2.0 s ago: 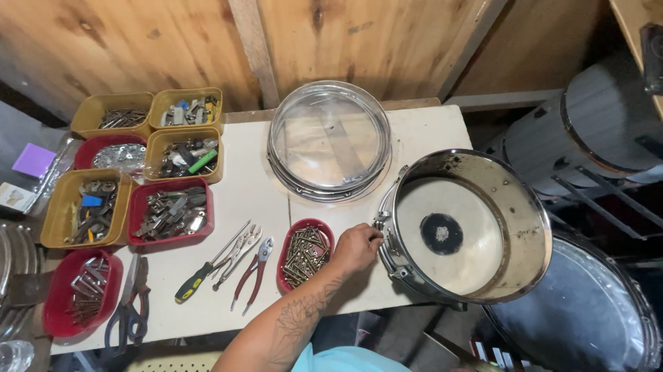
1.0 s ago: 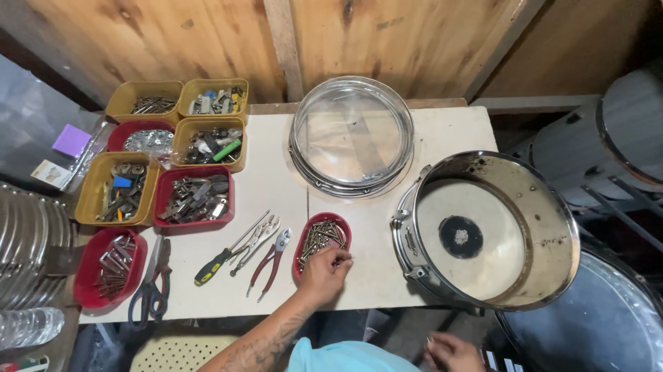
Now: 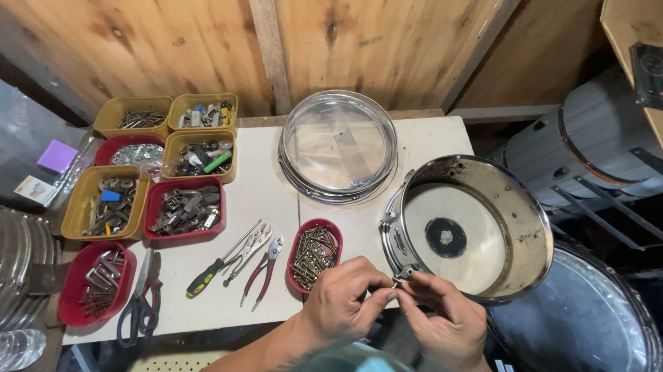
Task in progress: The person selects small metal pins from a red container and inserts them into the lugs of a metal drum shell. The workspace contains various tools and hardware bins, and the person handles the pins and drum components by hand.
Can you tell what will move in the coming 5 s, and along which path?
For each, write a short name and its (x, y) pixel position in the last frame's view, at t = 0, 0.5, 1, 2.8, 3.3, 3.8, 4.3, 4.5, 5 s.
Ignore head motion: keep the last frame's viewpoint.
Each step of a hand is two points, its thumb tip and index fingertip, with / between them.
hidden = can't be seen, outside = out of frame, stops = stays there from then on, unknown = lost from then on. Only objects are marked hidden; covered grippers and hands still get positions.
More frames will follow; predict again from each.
small metal threaded sleeve: (400, 288) (400, 286) (399, 290) (428, 342) (413, 325) (393, 303) (367, 275) (374, 277) (375, 286)
small metal pin: hidden hidden hidden hidden hidden (357, 273) (362, 277) (367, 280) (369, 287)
left hand: (394, 289)/(389, 286) (392, 286)/(386, 286) (393, 290)/(386, 285) (317, 248)/(321, 249) (320, 248)/(321, 247) (359, 269)/(359, 271) (360, 276)/(366, 273) (366, 283)/(368, 276) (368, 289)/(368, 283)
right hand: (399, 294)/(416, 274) (397, 291)/(418, 266) (399, 295)/(418, 270) (434, 355)/(430, 351) (395, 313)/(395, 314) (366, 282)/(366, 268) (371, 280)/(372, 276) (374, 281)/(375, 281) (372, 293)/(373, 281)

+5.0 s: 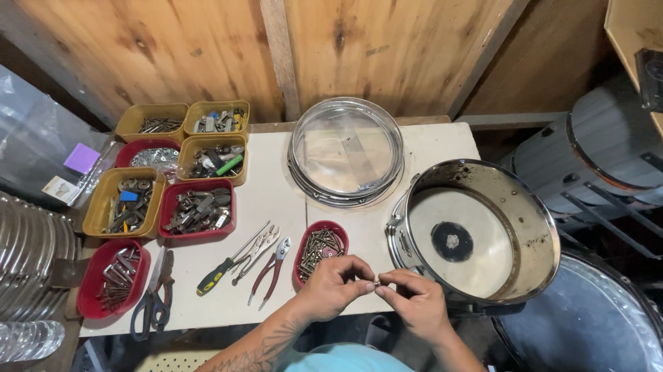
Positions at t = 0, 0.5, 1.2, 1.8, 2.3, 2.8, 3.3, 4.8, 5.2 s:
left hand: (373, 285)/(373, 280) (372, 289)/(370, 285) (309, 267)/(315, 261) (317, 255)/(320, 244) (311, 236)/(313, 230) (315, 260)/(314, 249) (318, 257)/(319, 247) (330, 257)/(329, 255) (307, 247)/(320, 235)
right hand: (377, 290)/(378, 278) (375, 293)/(376, 287) (399, 304)/(398, 306) (416, 322)/(414, 323) (421, 320)/(419, 321) (416, 318)/(414, 318) (417, 318)/(416, 319) (422, 325)/(421, 325) (415, 328)/(414, 324)

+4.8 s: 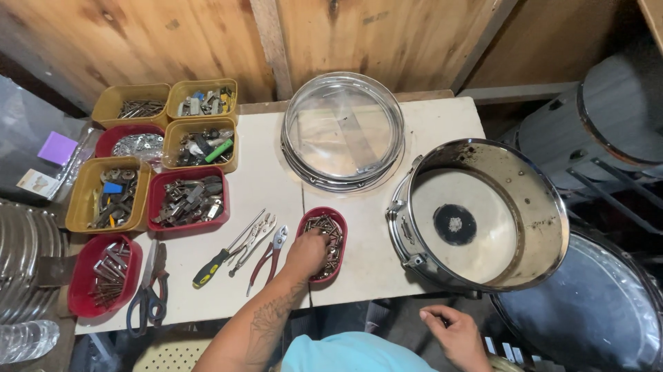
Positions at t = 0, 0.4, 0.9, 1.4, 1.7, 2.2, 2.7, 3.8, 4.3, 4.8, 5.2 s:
small metal threaded sleeve: hidden hidden hidden (407, 298) (397, 284) (387, 288) (389, 289) (389, 296) (390, 292) (381, 286) (366, 276)
small metal pin: hidden hidden hidden hidden (378, 279) (381, 288) (383, 290) (385, 295) (384, 294) (373, 290) (355, 284)
left hand: (328, 246)/(326, 244) (303, 238)/(317, 225) (324, 253)/(329, 246) (329, 254)/(329, 252) (375, 283)/(375, 278) (377, 289)/(379, 289) (380, 291)/(383, 288) (384, 292)/(387, 288) (379, 295)/(383, 290) (370, 293)/(373, 289) (353, 284)/(357, 285)
right hand: (424, 314)/(422, 314) (417, 318)/(415, 314) (413, 316)/(414, 317) (407, 304)/(413, 302) (392, 291)/(397, 281) (386, 294)/(390, 285) (387, 294)/(386, 285) (393, 288)/(388, 302) (393, 291)/(395, 287) (384, 288)/(384, 287) (367, 282)/(368, 275)

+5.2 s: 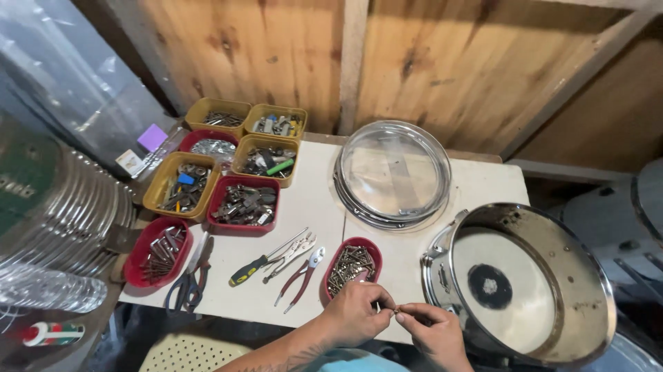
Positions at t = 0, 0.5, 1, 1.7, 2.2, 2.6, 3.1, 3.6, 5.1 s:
small metal threaded sleeve: (398, 310) (377, 296) (376, 291) (379, 302) (383, 302) (387, 302) (387, 303) (387, 309) (389, 312)
small metal pin: (393, 310) (369, 300) (368, 295) (374, 306) (385, 312) (382, 306) (382, 307) (382, 313) (385, 314)
left hand: (391, 310)/(393, 312) (367, 299)/(368, 296) (369, 296)/(367, 294) (370, 308)/(374, 304) (384, 314)/(386, 310) (381, 306)/(382, 303) (379, 310)/(381, 305) (380, 315)/(382, 311) (381, 314)/(385, 313)
right hand: (398, 315)/(399, 309) (375, 305)/(378, 296) (376, 296)/(377, 285) (377, 305)/(374, 300) (393, 295)/(393, 314) (388, 307)/(389, 299) (388, 303)/(386, 298) (387, 316)/(386, 309) (388, 321)/(389, 310)

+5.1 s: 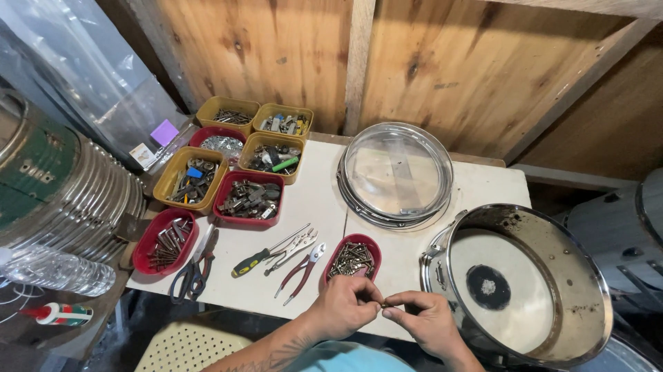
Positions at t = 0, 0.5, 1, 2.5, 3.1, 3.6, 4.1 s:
small metal threaded sleeve: (385, 305) (387, 303) (391, 290) hidden hidden outside outside
small metal pin: (380, 305) (382, 304) (387, 291) hidden hidden hidden hidden
left hand: (376, 304)/(381, 303) (378, 304)/(382, 307) (383, 292)/(386, 289) (358, 266)/(358, 261) (342, 269)/(348, 264) (355, 299)/(354, 291) (355, 268)/(356, 265)
right hand: (385, 313)/(386, 303) (385, 311)/(388, 305) (389, 297)/(390, 288) (380, 268)/(383, 249) (436, 351)/(434, 347) outside outside

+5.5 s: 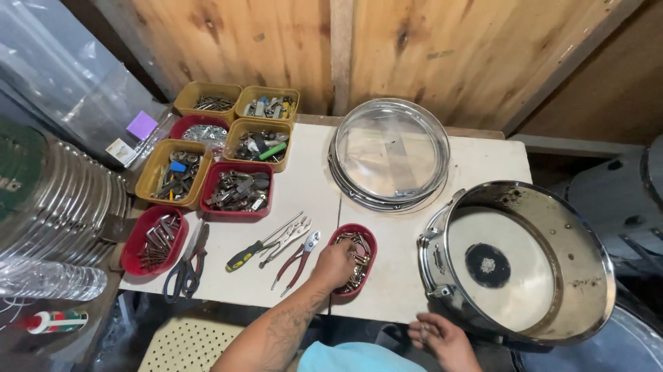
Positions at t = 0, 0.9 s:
left hand: (349, 258)/(356, 249) (425, 258)/(427, 254)
right hand: (422, 330)/(418, 318) (456, 355)/(458, 341)

